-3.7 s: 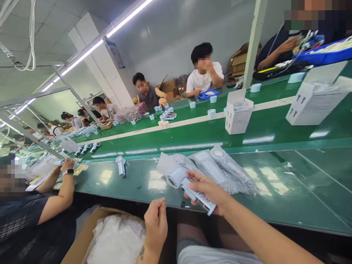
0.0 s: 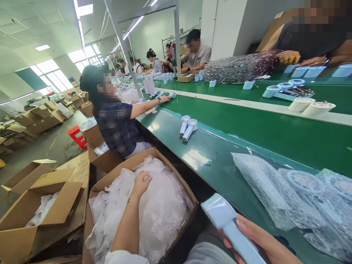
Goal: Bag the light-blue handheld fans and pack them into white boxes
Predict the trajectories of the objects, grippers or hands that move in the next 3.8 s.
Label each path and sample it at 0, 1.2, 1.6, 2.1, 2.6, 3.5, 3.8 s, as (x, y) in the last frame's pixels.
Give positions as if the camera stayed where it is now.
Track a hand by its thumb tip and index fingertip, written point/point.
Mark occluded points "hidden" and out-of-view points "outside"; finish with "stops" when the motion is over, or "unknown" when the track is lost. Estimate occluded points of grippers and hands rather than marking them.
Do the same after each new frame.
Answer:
light-blue handheld fan: (231, 229) outside outside outside hidden hidden hidden
clear bubble-wrap bag: hidden (278, 208) (313, 210) (347, 249) hidden hidden hidden
left hand: (153, 178)/(150, 179) (261, 203)/(259, 209) (323, 253)/(279, 192) (330, 256)/(311, 251) unknown
right hand: (231, 220)/(218, 216) outside/(312, 253) outside outside unknown

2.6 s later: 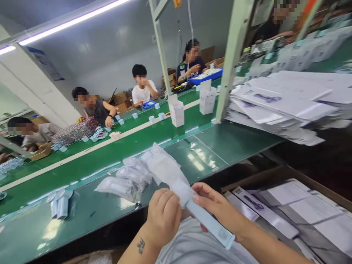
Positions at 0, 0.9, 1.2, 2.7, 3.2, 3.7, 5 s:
light-blue handheld fan: (201, 213) (301, 222) (279, 228) hidden (231, 155) (202, 119) (190, 130)
clear bubble-wrap bag: (168, 172) (285, 195) (283, 234) hidden (226, 154) (198, 120) (190, 128)
white product box: hidden (285, 202) (285, 202) (275, 203) (293, 189) hidden (195, 135)
white product box: hidden hidden (288, 202) (246, 208) (265, 208) hidden (197, 118)
left hand: (171, 203)/(178, 201) (258, 209)/(258, 210) (245, 217)/(241, 220) unknown
right hand: (194, 194)/(193, 192) (288, 217)/(297, 228) (275, 229)/(282, 236) (263, 210)/(262, 211) (285, 218)/(280, 214) unknown

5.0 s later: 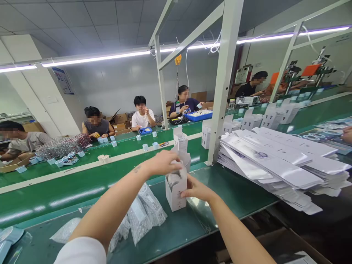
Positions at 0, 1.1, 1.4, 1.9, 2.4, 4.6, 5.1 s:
light-blue handheld fan: (175, 178) (155, 144) (153, 144) hidden hidden hidden hidden
clear bubble-wrap bag: (175, 177) (155, 143) (153, 143) hidden hidden hidden hidden
bagged light-blue fan: (152, 205) (152, 205) (152, 205) (148, 168) (170, 164) hidden hidden
white product box: (176, 192) (155, 152) (162, 151) stops
white product box: (185, 163) (180, 177) (177, 179) (177, 186) (169, 192) (137, 158) (138, 160)
left hand: (182, 169)/(181, 165) (150, 146)/(150, 149) (154, 199)/(163, 192) (146, 164)/(145, 153) (168, 163)/(167, 157) (136, 157)/(134, 157) (133, 167)/(135, 159)
right hand: (181, 193)/(174, 174) (187, 163)/(183, 162) (183, 163)/(183, 159) (180, 191)/(176, 169) (168, 188)/(173, 173) unknown

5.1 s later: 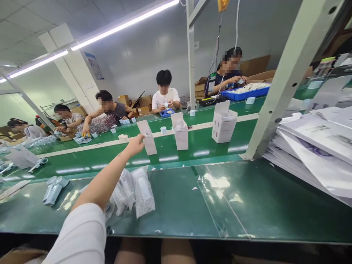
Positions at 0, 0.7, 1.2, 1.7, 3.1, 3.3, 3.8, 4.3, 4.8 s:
bagged light-blue fan: (143, 191) (104, 166) (138, 162) (138, 180) hidden hidden hidden hidden hidden
bagged light-blue fan: (128, 188) (128, 188) (128, 188) (128, 188) (128, 188) (128, 188) (132, 180) (135, 154) (146, 155)
white product box: (149, 142) (126, 137) stops
white product box: hidden (172, 190) (163, 184) (161, 186) (129, 148) (130, 142) stops
white product box: hidden (177, 192) (172, 200) (171, 195) (142, 173) (146, 178) (154, 181) (152, 183) (150, 183)
left hand: (143, 148)/(147, 141) (99, 161)/(97, 155) (126, 152)/(126, 148) (135, 173)/(149, 174) (121, 145)/(117, 144) (124, 158)/(127, 155) (126, 180)/(136, 177) (124, 148)/(123, 139) (146, 152)/(144, 150)

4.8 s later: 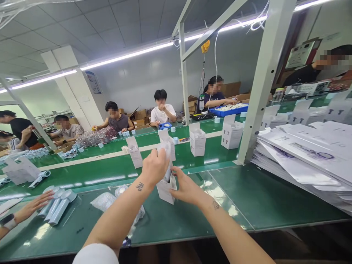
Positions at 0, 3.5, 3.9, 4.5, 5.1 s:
bagged light-blue fan: (132, 204) (132, 204) (131, 205) (132, 187) (159, 158)
white product box: (167, 189) (118, 159) stops
white product box: hidden hidden (176, 166) (156, 176) (158, 179)
white product box: hidden hidden (202, 159) (170, 173) (171, 173)
white product box: hidden hidden (227, 157) (185, 170) (189, 172)

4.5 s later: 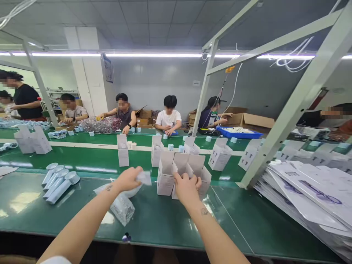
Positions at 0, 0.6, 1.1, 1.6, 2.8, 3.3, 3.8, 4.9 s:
light-blue handheld fan: (119, 205) (119, 205) (119, 205) (119, 205) (119, 205) (119, 205) hidden (151, 171)
clear bubble-wrap bag: (119, 205) (119, 205) (119, 205) (119, 205) (119, 205) (119, 205) hidden (152, 168)
bagged light-blue fan: (137, 183) (172, 161) (166, 165) (164, 163) (107, 147) hidden hidden hidden
white product box: (166, 178) (170, 181) (169, 180) (166, 177) (108, 152) (108, 149) stops
white product box: (180, 178) (182, 179) (183, 178) (181, 175) (180, 172) (167, 178) (152, 185) (154, 188)
left hand: (141, 183)/(143, 175) (175, 158)/(176, 149) (176, 155)/(173, 147) (172, 151)/(173, 146) (104, 153)/(103, 155) (112, 166)/(115, 157) unknown
right hand: (178, 180)/(174, 176) (181, 184)/(174, 175) (183, 184)/(175, 171) (168, 178)/(171, 168) (190, 175)/(184, 177) unknown

